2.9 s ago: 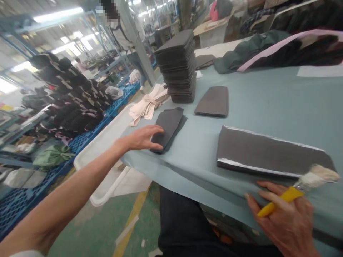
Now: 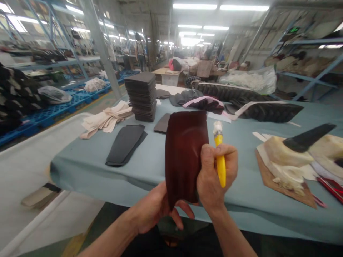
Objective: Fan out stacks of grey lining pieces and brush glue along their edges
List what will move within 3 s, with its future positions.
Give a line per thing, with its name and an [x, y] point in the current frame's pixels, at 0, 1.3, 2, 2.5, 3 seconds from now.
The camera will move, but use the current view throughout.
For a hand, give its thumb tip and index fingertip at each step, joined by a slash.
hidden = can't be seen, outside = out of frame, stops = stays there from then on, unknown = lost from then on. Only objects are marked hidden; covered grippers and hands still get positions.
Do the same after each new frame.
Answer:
yellow-handled glue brush: [220, 153] [219, 177] [205, 193] [213, 180] [229, 170]
red-brown leather piece with dark backing: [185, 157] [190, 190] [143, 174] [167, 167] [184, 169]
left hand: [181, 178]/[196, 193] [197, 165]/[171, 165] unknown
right hand: [207, 144]/[215, 156] [193, 191]/[205, 180] [189, 194]/[199, 197] [200, 177]/[206, 182] [213, 170]/[221, 176]

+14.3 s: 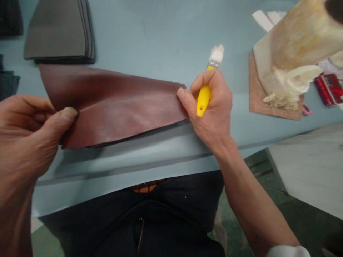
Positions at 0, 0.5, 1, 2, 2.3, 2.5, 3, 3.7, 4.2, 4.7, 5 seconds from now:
yellow-handled glue brush: [208, 82] [213, 79] [231, 58] [202, 79] [209, 87] [209, 87] [199, 76] [199, 88] [199, 89] [197, 83] [199, 80]
red-brown leather piece with dark backing: [118, 106] [118, 105] [119, 105] [125, 108] [132, 107] [131, 107] [118, 108] [125, 112] [141, 110] [124, 110] [123, 108]
right hand: [178, 90]/[193, 95] [179, 93]/[193, 95] [175, 99]/[182, 95] [164, 113]/[173, 108] [169, 113]/[184, 105] [170, 114]/[184, 105] [160, 117]/[170, 107] [160, 118]/[175, 103] [158, 118]/[177, 102] [156, 119]/[168, 104] [154, 117]/[168, 105]

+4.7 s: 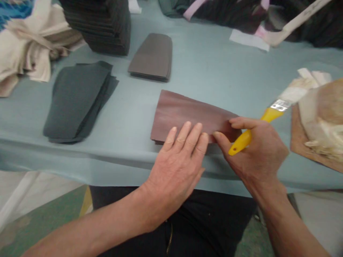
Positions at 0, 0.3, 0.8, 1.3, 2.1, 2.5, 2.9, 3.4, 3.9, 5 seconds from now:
yellow-handled glue brush: [270, 116] [272, 115] [267, 115] [296, 91] [228, 98] [225, 91] [213, 95] [219, 97] [213, 101] [216, 94]
red-brown leather piece with dark backing: [190, 119] [192, 118] [195, 119] [199, 120] [191, 119] [193, 121] stops
left hand: [203, 164]/[206, 134] [193, 160]/[201, 131] [189, 157]/[198, 129] [189, 155]/[198, 129] [179, 155]/[178, 121] [179, 152]/[181, 121] [179, 152]/[180, 121] [192, 157]/[199, 126] [202, 156]/[197, 122] [191, 105]/[184, 91]
right hand: [215, 133]/[231, 125] [216, 131]/[232, 125] [214, 128]/[229, 125] [242, 109]/[246, 104] [204, 107]/[206, 103] [195, 104]/[200, 97] [190, 103]/[195, 98] [202, 103]/[199, 99] [201, 107]/[197, 104] [202, 103]/[199, 99]

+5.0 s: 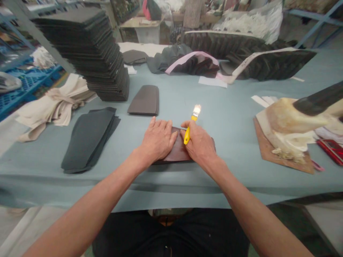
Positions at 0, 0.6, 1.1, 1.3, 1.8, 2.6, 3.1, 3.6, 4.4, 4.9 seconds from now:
yellow-handled glue brush: [192, 124] [193, 129] [197, 129] [197, 129] [199, 128] [200, 125] [180, 127] [223, 123] [231, 147] [232, 147]
red-brown leather piece with dark backing: [178, 146] [178, 146] [178, 146] [178, 146] [178, 146] [178, 146] [178, 146] [178, 146] [184, 142] [184, 143]
left hand: [176, 133]/[170, 123] [175, 132]/[170, 122] [182, 140]/[184, 131] [182, 138]/[180, 127] [171, 128]/[161, 120] [171, 139]/[166, 124] [168, 139]/[168, 124] [173, 139]/[168, 125] [187, 160]/[185, 133] [201, 158]/[196, 141]
right hand: [183, 130]/[182, 127] [182, 140]/[182, 134] [187, 137]/[187, 132] [187, 137]/[187, 132] [188, 137]/[188, 131] [187, 135]/[186, 129] [176, 137]/[172, 129] [209, 127]/[207, 121] [216, 147]/[221, 146] [215, 144]/[223, 144]

